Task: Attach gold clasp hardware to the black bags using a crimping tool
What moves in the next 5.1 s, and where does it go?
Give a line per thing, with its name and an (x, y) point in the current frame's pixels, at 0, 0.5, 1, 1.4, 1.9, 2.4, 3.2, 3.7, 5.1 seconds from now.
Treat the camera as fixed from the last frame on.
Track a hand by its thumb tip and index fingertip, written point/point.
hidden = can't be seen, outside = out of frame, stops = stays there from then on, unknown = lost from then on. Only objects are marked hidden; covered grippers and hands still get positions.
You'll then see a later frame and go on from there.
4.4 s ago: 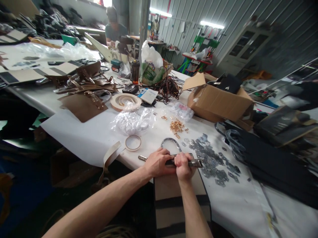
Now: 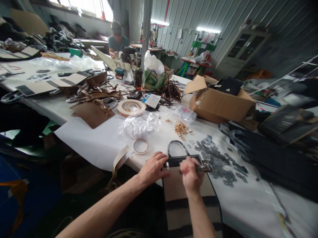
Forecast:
metal crimping tool: (198, 168) hidden hidden hidden hidden hidden hidden (282, 212) (282, 212)
long beige tape strip: (118, 159) (118, 159) (115, 164) (116, 163) (116, 169) (107, 170) (101, 168) (125, 208) (171, 208)
left hand: (170, 174)/(171, 159) (138, 174)/(139, 168) (120, 148)/(121, 146) (126, 148)/(124, 148) (122, 150)/(123, 153) (98, 159)/(103, 156) (50, 97)/(51, 92) (150, 181)/(165, 153) (177, 206)/(178, 214)

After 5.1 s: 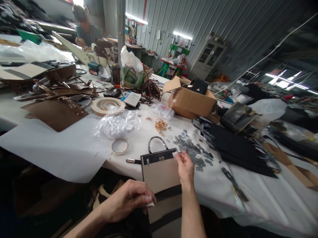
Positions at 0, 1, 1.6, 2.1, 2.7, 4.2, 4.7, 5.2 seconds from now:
long beige tape strip: (150, 203) (150, 173) (149, 173) (150, 192) (151, 218) (147, 176) (148, 181) (112, 203)
left hand: (153, 199)/(154, 207) (149, 174)/(150, 153) (145, 178)/(153, 157) (151, 181)/(148, 189) (152, 213)/(154, 220) (141, 179)/(148, 155) (147, 186)/(155, 169) (130, 172)/(132, 176)
right hand: (178, 154)/(176, 155) (179, 153)/(178, 151) (152, 176)/(146, 164) (157, 196)/(152, 200) (163, 161)/(164, 163) (169, 158)/(167, 151) (154, 184)/(150, 184) (156, 183)/(156, 181)

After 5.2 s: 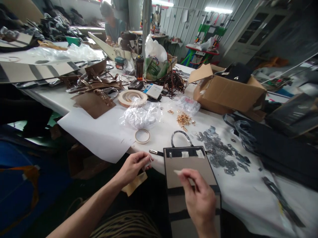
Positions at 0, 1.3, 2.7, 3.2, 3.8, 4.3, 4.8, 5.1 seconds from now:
tan and black bag panel with handle: (183, 190) (195, 185) hidden hidden hidden hidden hidden hidden
long beige tape strip: (136, 183) (118, 159) (119, 143) stops
left hand: (153, 159)/(154, 164) (124, 133)/(124, 131) (156, 157)/(158, 157) (153, 159)/(155, 155) (144, 143)/(148, 140) (144, 143)/(149, 140) (147, 144)/(151, 143) (148, 142)/(150, 143)
right hand: (179, 175)/(179, 173) (176, 153)/(176, 154) unknown

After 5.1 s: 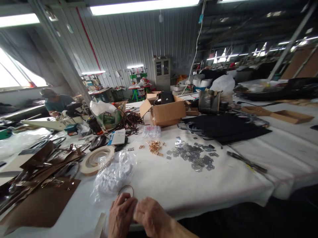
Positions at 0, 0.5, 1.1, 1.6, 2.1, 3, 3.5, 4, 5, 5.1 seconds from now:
small gold clasp: hidden (161, 154) (158, 153) (166, 177) (169, 179) (172, 185) (171, 183) (174, 179) (175, 189) (175, 190)
left hand: (135, 202)/(138, 200) (146, 169)/(147, 162) (157, 153)/(158, 154) (168, 181)/(169, 181) (172, 186)/(173, 185) (174, 190)/(175, 190) (171, 187)/(168, 181) (175, 187)/(176, 181) (176, 193)/(174, 185) (176, 194)/(176, 188)
right hand: (136, 221)/(136, 221) (171, 189)/(169, 185) (174, 186)/(174, 189) (174, 174)/(173, 173) (171, 176)/(169, 174) (172, 184)/(171, 181) (174, 179)/(173, 178) (178, 178)/(177, 174) (179, 190)/(179, 189) (180, 192)/(181, 192)

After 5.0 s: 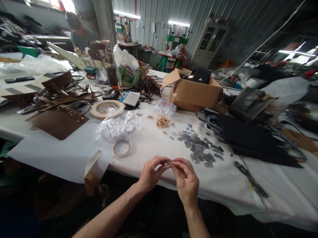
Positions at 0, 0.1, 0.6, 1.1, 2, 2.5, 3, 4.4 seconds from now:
small gold clasp: (169, 163) (170, 164) (173, 173) (173, 178) (162, 159) (167, 151) (172, 142) (221, 225)
black bag panel with handle: hidden hidden hidden hidden (282, 135) (275, 134) outside (262, 196)
left hand: (169, 166)/(170, 160) (169, 167)/(171, 163) (171, 175)/(174, 172) (173, 180)/(176, 177) (164, 162)/(163, 160) unknown
right hand: (172, 166)/(172, 165) (173, 167)/(173, 167) (178, 177)/(175, 173) (179, 180)/(175, 177) (201, 160)/(196, 155) (217, 122)/(219, 124) (264, 137)/(262, 129) unknown

